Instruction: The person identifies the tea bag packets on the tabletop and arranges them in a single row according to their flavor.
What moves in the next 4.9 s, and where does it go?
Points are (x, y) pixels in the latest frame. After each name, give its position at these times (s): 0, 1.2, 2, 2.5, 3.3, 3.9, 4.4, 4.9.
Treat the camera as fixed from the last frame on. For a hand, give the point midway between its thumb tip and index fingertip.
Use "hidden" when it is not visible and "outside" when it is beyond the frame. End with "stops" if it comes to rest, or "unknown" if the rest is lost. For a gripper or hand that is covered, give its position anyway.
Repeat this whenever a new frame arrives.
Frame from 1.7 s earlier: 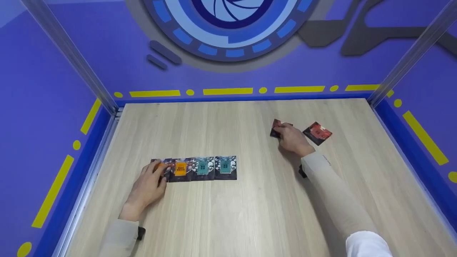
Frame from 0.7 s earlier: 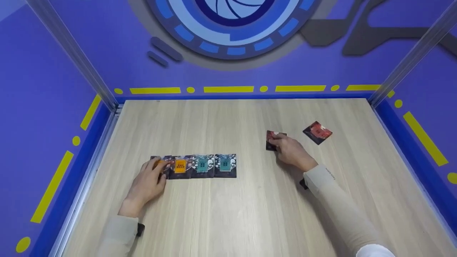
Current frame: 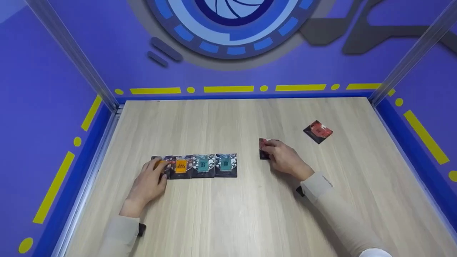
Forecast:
red and black tea bag packet: (269, 149) (253, 163) (248, 165) stops
right hand: (268, 154) (252, 167) (246, 169) (247, 167) (274, 148) (293, 139) (305, 135) (313, 132)

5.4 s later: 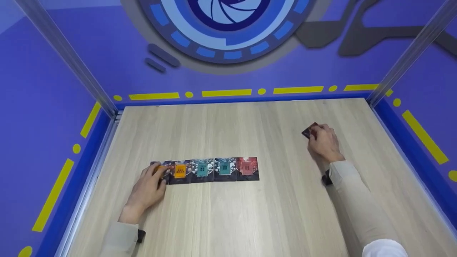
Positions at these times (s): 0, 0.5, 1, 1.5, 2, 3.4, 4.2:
red and black tea bag packet: (316, 133) (315, 134) (311, 135) (306, 139) (302, 143) (286, 154) (275, 162)
right hand: (314, 135) (312, 136) (308, 138) (304, 142) (301, 147) (285, 159) (275, 168)

